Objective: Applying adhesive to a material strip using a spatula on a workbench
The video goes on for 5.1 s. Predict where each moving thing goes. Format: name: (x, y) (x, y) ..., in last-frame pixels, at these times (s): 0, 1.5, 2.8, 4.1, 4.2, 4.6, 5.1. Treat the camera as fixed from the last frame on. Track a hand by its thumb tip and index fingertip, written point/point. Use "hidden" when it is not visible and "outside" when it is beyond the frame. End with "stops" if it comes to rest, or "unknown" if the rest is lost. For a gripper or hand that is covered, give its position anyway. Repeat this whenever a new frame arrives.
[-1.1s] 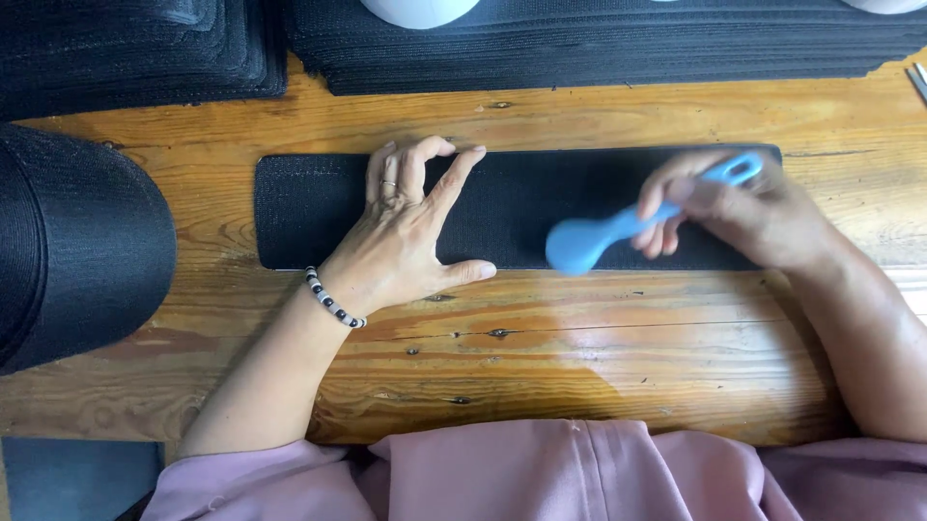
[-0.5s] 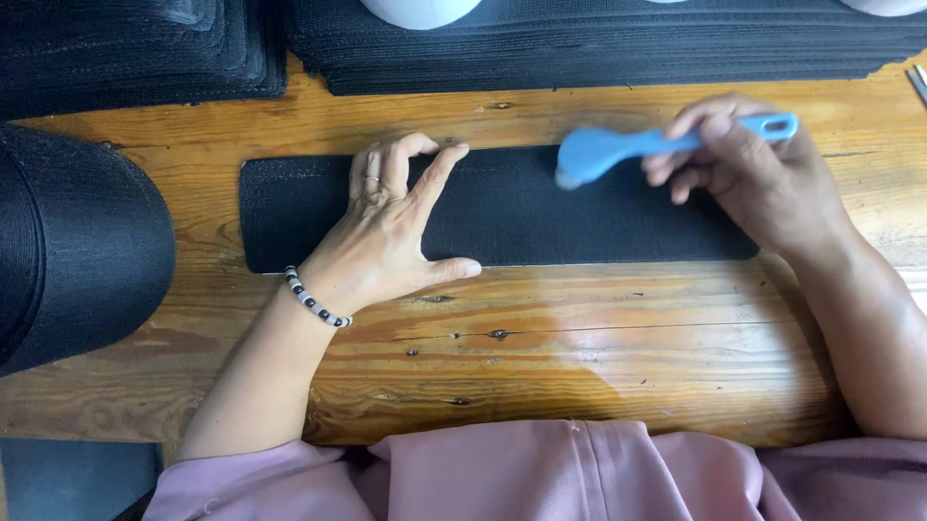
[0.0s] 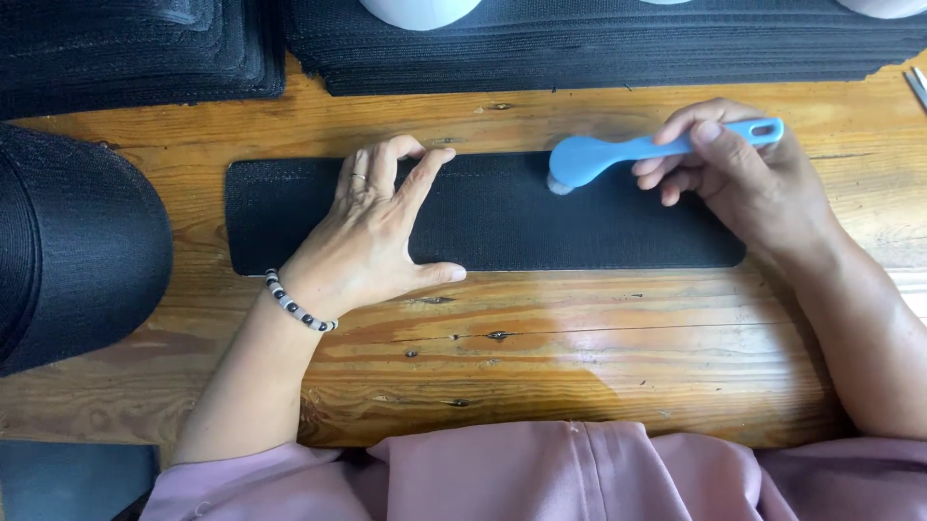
light blue plastic spatula brush: (649, 148) (656, 224) (679, 177) (690, 157) (684, 216) (703, 190) (703, 198)
black fabric strip with rounded corners: (487, 211) (478, 210) (459, 210) (445, 210) (443, 209) (440, 208) (431, 211)
left hand: (456, 278)/(450, 156) (500, 273)/(485, 154) (483, 275)/(465, 150) (493, 268)/(487, 156) (490, 268)/(486, 157) (487, 268)/(482, 153) (474, 271)/(475, 155)
right hand: (699, 130)/(660, 142) (686, 193)/(663, 222) (734, 148)/(699, 177) (745, 129)/(709, 153) (716, 181)/(691, 216) (748, 151)/(714, 191) (744, 158)/(714, 195)

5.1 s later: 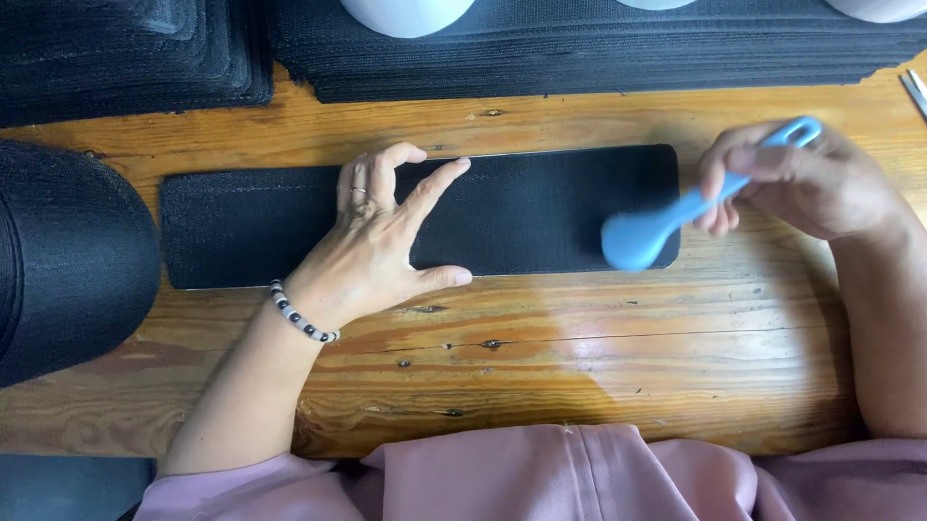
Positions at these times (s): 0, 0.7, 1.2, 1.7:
light blue plastic spatula brush: (695, 203) (732, 128) (756, 103) (738, 130)
right hand: (736, 162)/(706, 199) (795, 84)/(756, 114) (823, 60)/(785, 88) (799, 83)/(758, 117)

